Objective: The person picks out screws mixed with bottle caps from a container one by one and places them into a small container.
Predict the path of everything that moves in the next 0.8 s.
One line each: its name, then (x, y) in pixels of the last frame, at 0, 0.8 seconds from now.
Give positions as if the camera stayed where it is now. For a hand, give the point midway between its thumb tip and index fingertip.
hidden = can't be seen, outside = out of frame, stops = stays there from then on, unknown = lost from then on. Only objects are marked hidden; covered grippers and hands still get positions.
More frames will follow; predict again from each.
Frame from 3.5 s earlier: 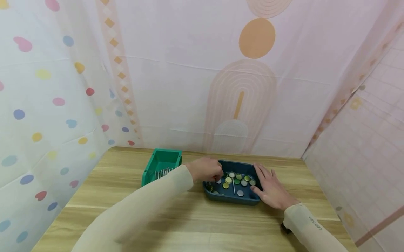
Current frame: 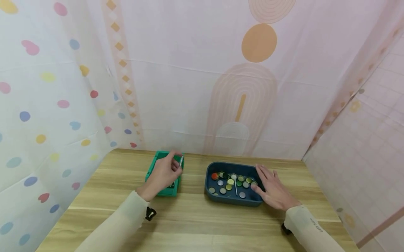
long silver screw: (181, 162) (169, 166)
left hand: (173, 161) (161, 166)

